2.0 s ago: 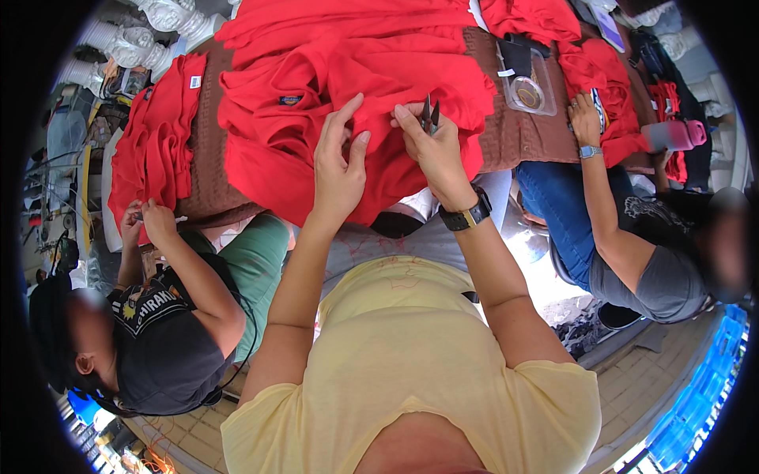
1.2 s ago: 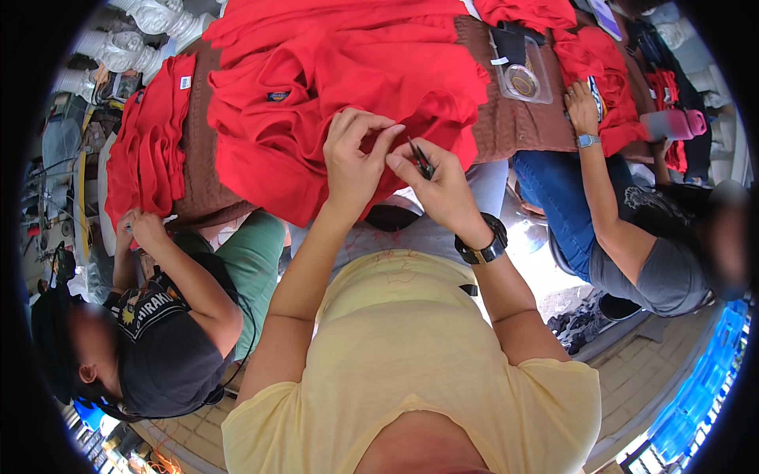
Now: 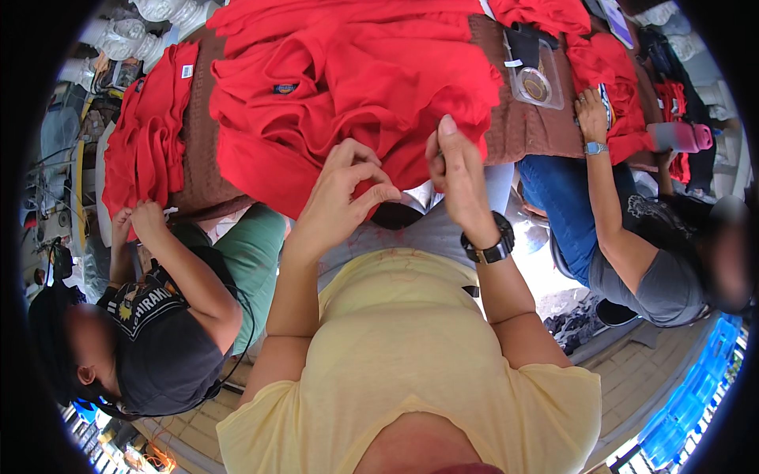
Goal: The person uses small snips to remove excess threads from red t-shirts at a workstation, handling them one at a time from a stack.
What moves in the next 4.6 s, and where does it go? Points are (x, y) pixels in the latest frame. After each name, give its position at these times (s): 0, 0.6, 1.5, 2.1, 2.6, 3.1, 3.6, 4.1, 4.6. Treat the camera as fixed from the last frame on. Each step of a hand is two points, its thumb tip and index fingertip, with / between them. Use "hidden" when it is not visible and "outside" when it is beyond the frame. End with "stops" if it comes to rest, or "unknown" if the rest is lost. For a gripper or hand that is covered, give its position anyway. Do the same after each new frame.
black thread snips: (441, 156) (480, 125) (467, 121) (419, 137) (405, 141) (409, 146) (435, 133) (449, 128) (417, 161)
left hand: (390, 175)/(381, 165) (390, 125)/(376, 103) (377, 120)/(375, 118) (386, 122)/(379, 115) (382, 120)/(382, 121) (391, 128)/(388, 132) (377, 129)/(378, 126) (402, 118)/(402, 114) (393, 128)/(390, 129)
right hand: (431, 123)/(427, 159) (440, 99)/(449, 96) (439, 110)/(439, 107) (404, 129)/(407, 117) (409, 132)/(404, 155) (402, 126)/(403, 161) (419, 133)/(427, 117) (425, 125)/(433, 117) (419, 138)/(408, 167)

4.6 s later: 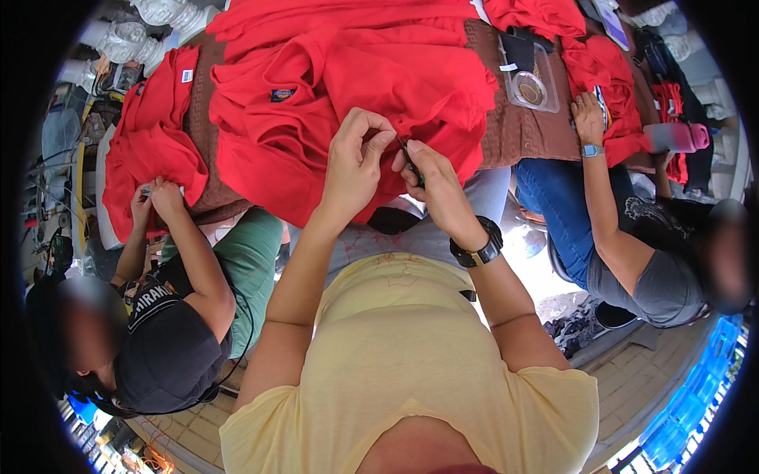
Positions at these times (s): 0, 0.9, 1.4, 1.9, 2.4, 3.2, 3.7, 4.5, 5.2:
black thread snips: (412, 165) (431, 131) (447, 119) (432, 137) (400, 151) (448, 143) (445, 155) (407, 150) (435, 143)
left hand: (388, 132)/(385, 133) (392, 131)/(391, 132) (401, 130)/(394, 126) (383, 126)/(382, 125) (382, 131)/(383, 132) (399, 148)/(389, 136) (382, 188)/(372, 171) (366, 130)/(368, 129) (399, 124)/(402, 126)
right hand: (413, 141)/(403, 170) (408, 123)/(411, 123) (418, 112)/(420, 108) (403, 134)/(410, 117) (406, 142)/(399, 165) (427, 144)/(431, 144) (422, 153)/(432, 142) (402, 147)/(407, 120) (428, 141)/(441, 136)

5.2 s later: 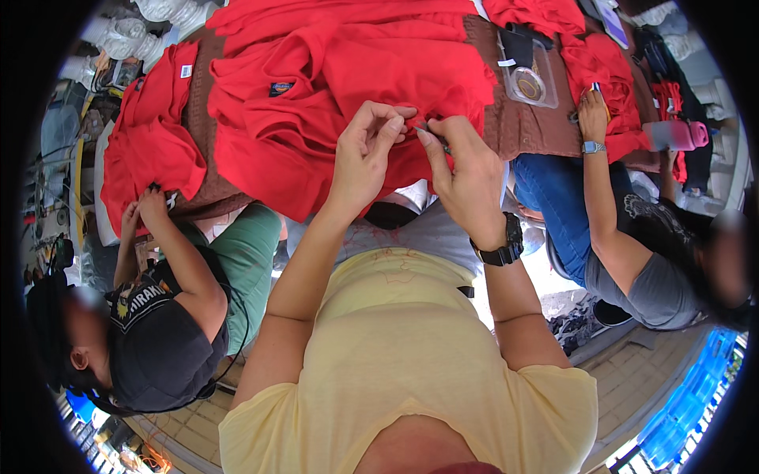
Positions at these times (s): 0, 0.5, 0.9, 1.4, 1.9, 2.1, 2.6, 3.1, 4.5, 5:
black thread snips: (434, 136) (421, 126) (469, 147) (456, 140) (450, 90) (501, 28) (435, 87) (439, 89) stops
red t-shirt: (352, 108) (351, 107) (352, 107) (355, 103) (348, 99) (350, 85) (345, 99) stops
left hand: (398, 117)/(401, 119) (406, 124)/(410, 123) (392, 164)/(391, 155) (392, 106)/(391, 93) (380, 130)/(378, 98) (307, 126)/(299, 108) (306, 110)/(284, 92) (308, 111)/(289, 98) (309, 112)/(290, 99) unknown
right hand: (427, 134)/(440, 130) (421, 129)/(433, 132) (435, 132)/(452, 119) (431, 130)/(438, 110) (431, 72)/(434, 65) (473, 16)/(482, 8) (412, 77)/(415, 73) stops

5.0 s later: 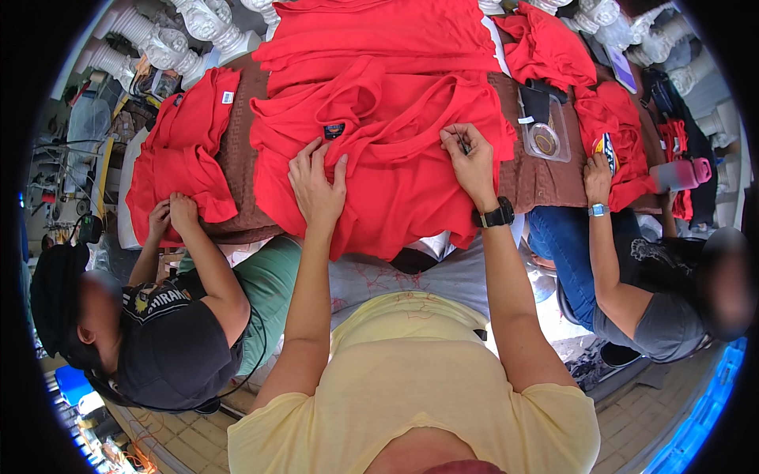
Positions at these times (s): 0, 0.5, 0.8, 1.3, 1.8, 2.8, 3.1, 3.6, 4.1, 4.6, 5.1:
black thread snips: (462, 145) (464, 146) (464, 145) (463, 143) (436, 173) (460, 159) (435, 150) (503, 83) (418, 125) (499, 151) (498, 163)
red t-shirt: (379, 147) (381, 147) (381, 147) (380, 146) (377, 152) (382, 159) (376, 165) (379, 157) (375, 163) (395, 154) (400, 154)

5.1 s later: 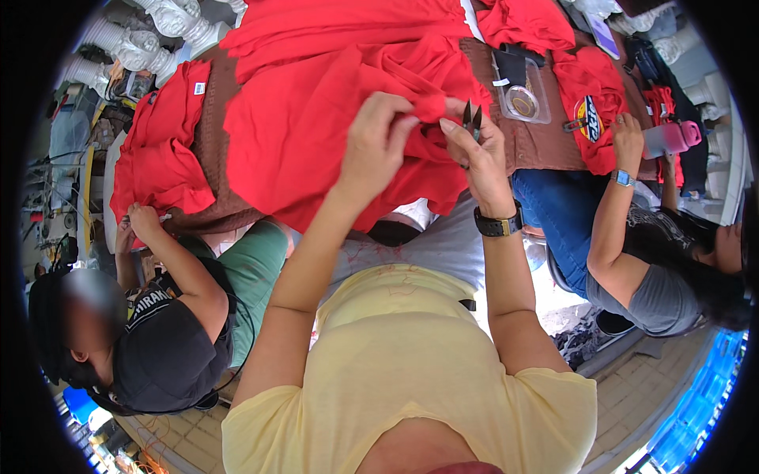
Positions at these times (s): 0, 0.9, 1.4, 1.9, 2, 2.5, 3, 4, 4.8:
black thread snips: (472, 123) (437, 7) (424, 146) (328, 155) (323, 147) (442, 81) (503, 142) (483, 147) (465, 158)
red t-shirt: (368, 121) (351, 94) (351, 91) (330, 88) (326, 84) (329, 72) (380, 94) stops
left hand: (406, 113)/(399, 104) outside (307, 155)/(303, 129) (272, 123)/(272, 115) (276, 123)/(276, 114) (264, 120)/(255, 104) (372, 194)/(379, 177) (423, 152)/(419, 150) (421, 162)/(412, 157)
right hand: (448, 121)/(449, 109) (420, 15)/(431, 8) (391, 140)/(396, 131) (305, 165)/(316, 145) (297, 153)/(308, 136) (395, 72)/(409, 81) (485, 131)/(495, 127) (458, 141)/(459, 138) (436, 152)/(441, 156)

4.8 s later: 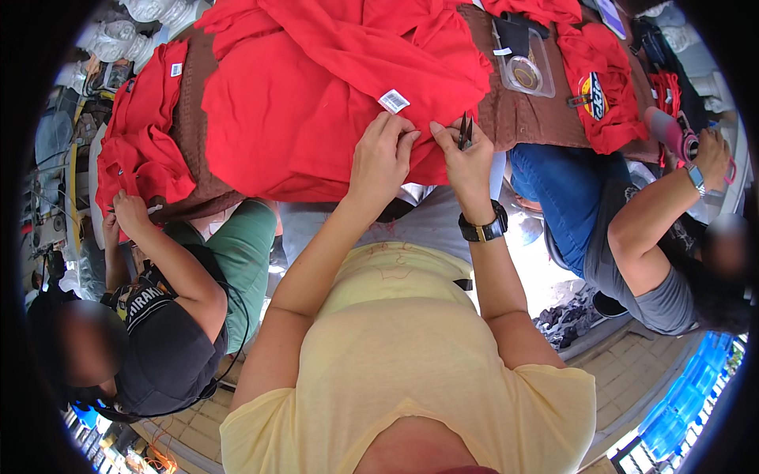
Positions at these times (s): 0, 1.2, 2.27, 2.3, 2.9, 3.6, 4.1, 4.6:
black thread snips: (465, 133) (428, 161) (412, 157) (411, 157) (456, 137) (458, 140) (452, 131) (458, 105)
red t-shirt: (377, 63) (376, 75) (373, 74) (373, 74) (373, 72) (379, 68) (379, 77) (362, 88)
left hand: (417, 136)/(407, 131) (410, 151)/(411, 147) (398, 145)/(398, 143) (398, 145)/(398, 143) (394, 127)/(393, 124) (361, 108)/(371, 108) (385, 208)/(377, 187) (316, 129)/(314, 120)
right hand: (434, 126)/(439, 130) (420, 138)/(420, 170) (416, 146)/(410, 177) (415, 145)/(410, 176) (431, 126)/(433, 137) (422, 136)/(437, 131) (444, 132)/(436, 111) (424, 98)/(430, 102)

